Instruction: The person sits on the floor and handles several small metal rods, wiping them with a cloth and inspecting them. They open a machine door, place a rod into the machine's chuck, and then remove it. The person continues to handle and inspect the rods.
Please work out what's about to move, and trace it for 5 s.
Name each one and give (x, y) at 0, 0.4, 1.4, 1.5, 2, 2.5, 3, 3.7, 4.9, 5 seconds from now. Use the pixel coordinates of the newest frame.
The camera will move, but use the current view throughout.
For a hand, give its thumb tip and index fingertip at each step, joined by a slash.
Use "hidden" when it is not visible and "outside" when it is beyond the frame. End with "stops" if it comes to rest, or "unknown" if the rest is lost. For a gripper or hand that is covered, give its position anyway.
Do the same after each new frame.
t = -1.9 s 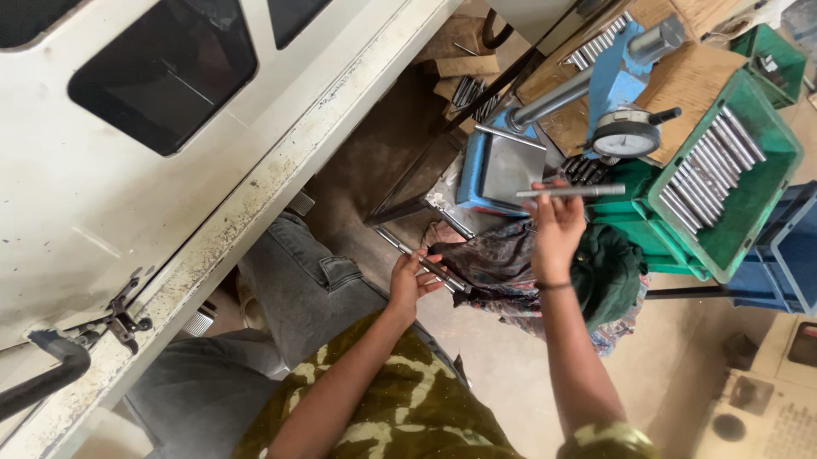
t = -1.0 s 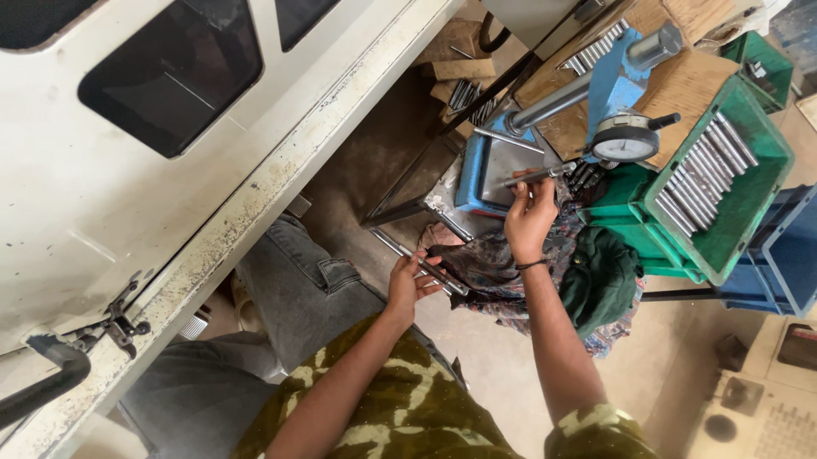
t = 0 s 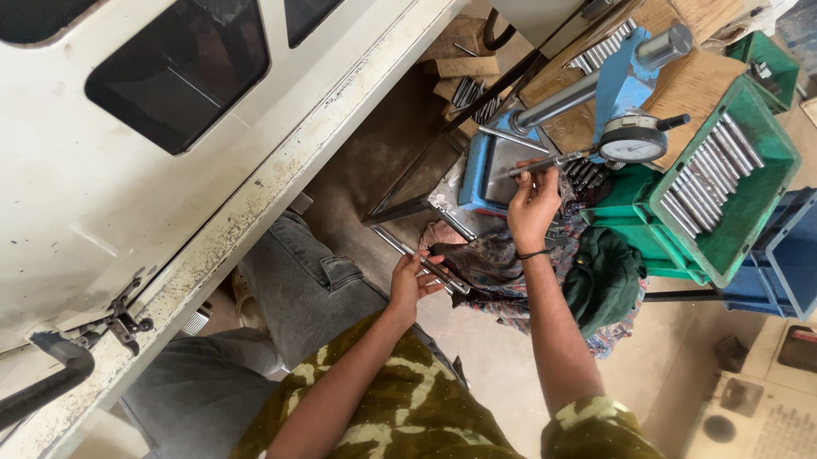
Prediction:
small steel rod: (537, 166) (534, 177) (430, 265) (433, 265) (438, 265) (427, 270) stops
small steel rod: (433, 269) (434, 271) (437, 259) (440, 259) (448, 277) (519, 211) (547, 183) (547, 169) stops
left hand: (415, 255)/(426, 254) (421, 254)/(427, 256) (408, 245)/(443, 244) (410, 245)/(446, 246) (427, 247)/(446, 249) (417, 246)/(432, 250) stops
right hand: (526, 172)/(533, 160) (526, 182)/(532, 177) (433, 284)/(442, 274) (431, 277)/(446, 274) (447, 265)/(456, 253) (526, 229)/(518, 216) (528, 190)/(540, 180) (527, 179)/(537, 166) stops

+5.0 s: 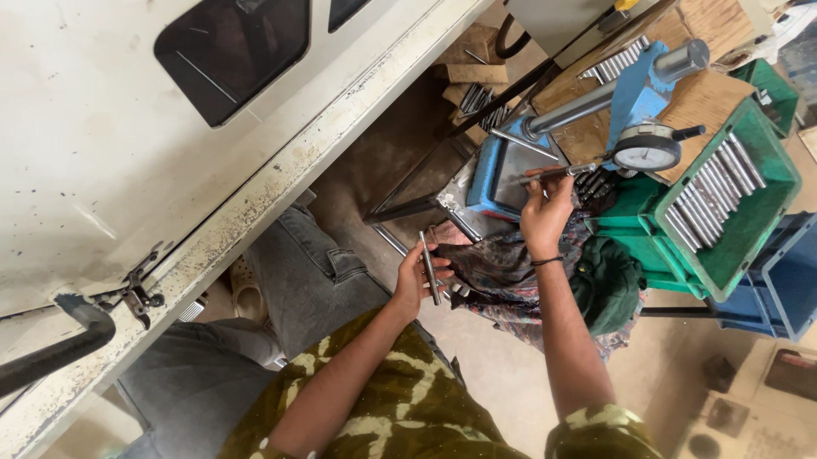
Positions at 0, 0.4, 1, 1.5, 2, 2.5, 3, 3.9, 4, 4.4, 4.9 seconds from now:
small steel rod: (557, 173) (470, 254) (445, 261) (572, 209) (569, 157) (480, 188) (562, 190) (556, 169) (555, 168) (554, 167) (484, 246)
left hand: (419, 243)/(434, 249) (402, 243)/(432, 248) (398, 242)/(426, 248) (398, 242)/(424, 250) (399, 242)/(425, 250) (397, 241)/(423, 249) (401, 240)/(425, 249) (400, 240)/(422, 248) (401, 241)/(423, 247) (400, 241)/(423, 248) (412, 239)/(435, 249)
right hand: (536, 182)/(545, 172) (450, 263)/(456, 250) (450, 266)/(439, 257) (540, 207)/(559, 197) (558, 154)/(575, 151) (454, 195)/(467, 186) (539, 195)/(554, 186) (534, 177)/(541, 169) (533, 176)/(541, 167) (534, 175)/(541, 165) (471, 259)/(477, 248)

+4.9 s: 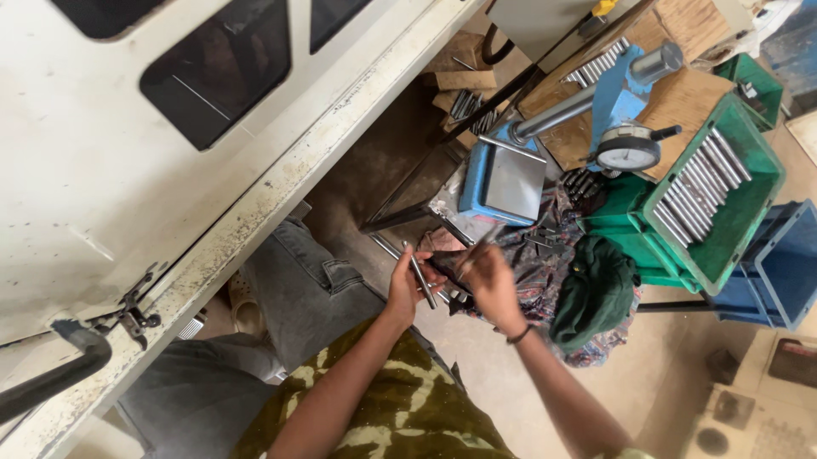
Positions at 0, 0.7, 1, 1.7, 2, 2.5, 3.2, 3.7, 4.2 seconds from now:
small steel rod: (477, 252) (438, 284) (435, 281) (435, 280) (434, 280) (437, 280) (433, 269) (428, 276) (447, 278)
dark metal snap gauge: (546, 238) (546, 238) (546, 238) (546, 238) (546, 241) (555, 237) (527, 252) (431, 299) (429, 289)
right hand: (464, 266)/(470, 255) (598, 251)/(596, 244) (574, 258)/(585, 247) (543, 251)/(559, 243) (535, 252)/(560, 239) (565, 247)/(572, 238) (546, 247)/(539, 243) (449, 292)/(447, 288) (446, 286)/(445, 268)

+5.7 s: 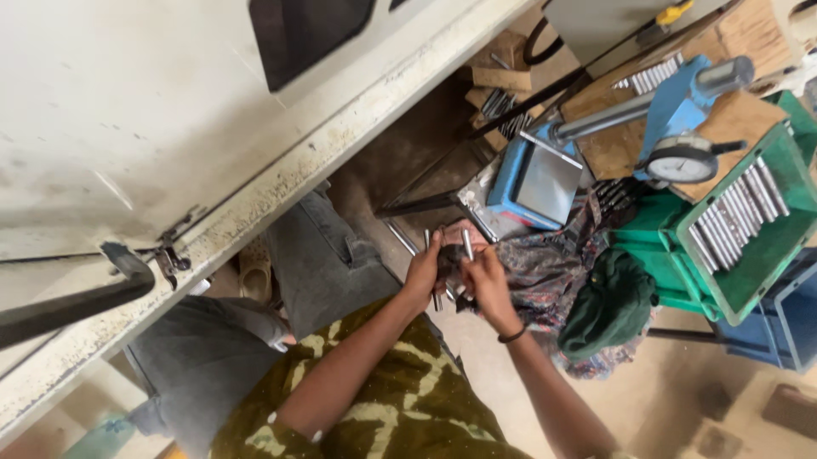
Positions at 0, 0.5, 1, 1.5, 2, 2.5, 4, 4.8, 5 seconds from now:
small steel rod: (433, 269) (437, 267) (435, 264) (436, 266) (436, 266) (443, 279) (452, 290) (456, 272) (456, 273)
small steel rod: (468, 254) (463, 266) (458, 272) (463, 286) (473, 283) (481, 247) (481, 258) (476, 266) (476, 265)
dark metal snap gauge: (451, 268) (456, 276) (455, 280) (456, 281) (454, 283) (455, 294) (463, 305) (458, 289) (457, 290)
left hand: (436, 231)/(448, 260) (445, 234)/(452, 266) (451, 239)/(454, 263) (457, 244)/(453, 268) (458, 243)/(463, 258) (477, 269)/(470, 287) (487, 286)/(469, 301) (450, 240)/(458, 265) (451, 240)/(459, 265)
right hand: (463, 259)/(466, 254) (469, 276)/(467, 267) (471, 273)/(468, 275) (465, 277)/(466, 286) (459, 288)/(469, 298) (466, 252)/(468, 263) (479, 273)/(492, 276) (471, 277)/(466, 287) (469, 275)/(467, 288)

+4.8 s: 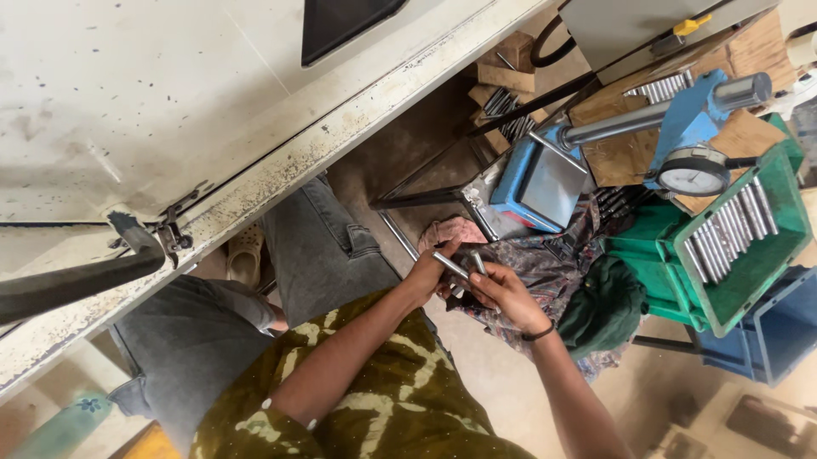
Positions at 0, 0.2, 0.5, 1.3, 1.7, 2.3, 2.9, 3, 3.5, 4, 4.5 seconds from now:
small steel rod: (460, 270) (459, 271) (461, 273) (459, 273) (456, 271) (463, 285) (458, 285) (458, 286) (458, 292) (487, 270) (586, 262)
small steel rod: (480, 265) (480, 265) (481, 267) (475, 266) (474, 265) (482, 278) (478, 280) (479, 281) (480, 288) (499, 275) (589, 273)
dark metal snap gauge: (460, 287) (458, 288) (458, 289) (456, 287) (457, 285) (465, 276) (461, 276) (461, 277) (464, 281) (468, 291) (553, 264)
left hand: (456, 238)/(461, 263) (457, 238)/(463, 263) (458, 238)/(464, 266) (456, 238)/(462, 263) (454, 236)/(461, 263) (471, 249)/(470, 277) (469, 252)/(465, 274) (468, 252)/(465, 274) (471, 257)/(468, 277) (468, 255)/(466, 275) (461, 248)/(476, 257)
right hand: (474, 276)/(469, 285) (473, 275)/(469, 287) (475, 275)/(467, 286) (470, 275)/(465, 291) (463, 276)/(464, 285) (455, 296)/(456, 289) (452, 298)/(457, 294) (452, 298)/(456, 295) (452, 305)/(458, 303) (474, 280)/(478, 291) (562, 264)/(557, 271)

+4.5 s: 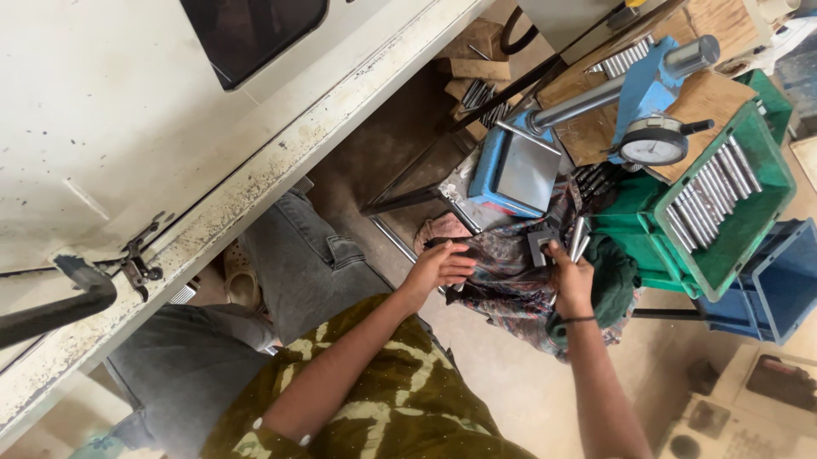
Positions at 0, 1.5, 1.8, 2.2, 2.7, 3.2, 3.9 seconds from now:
small steel rod: (576, 240) (513, 231) (514, 234) (512, 237) (505, 240) stops
small steel rod: (581, 250) (576, 258) (572, 260) (564, 267) (555, 268) (554, 257) (553, 246)
left hand: (447, 243)/(465, 249) (497, 239)/(478, 169) (507, 241)/(485, 167) (502, 239)/(485, 167) (482, 226)/(482, 171) (485, 240)/(480, 174) (480, 236)/(480, 175)
right hand: (552, 244)/(548, 253) (518, 268)/(543, 247) (513, 263)/(537, 243) (509, 262)/(530, 246) (505, 264)/(524, 248) (516, 266)/(519, 248) (529, 253)/(507, 246)

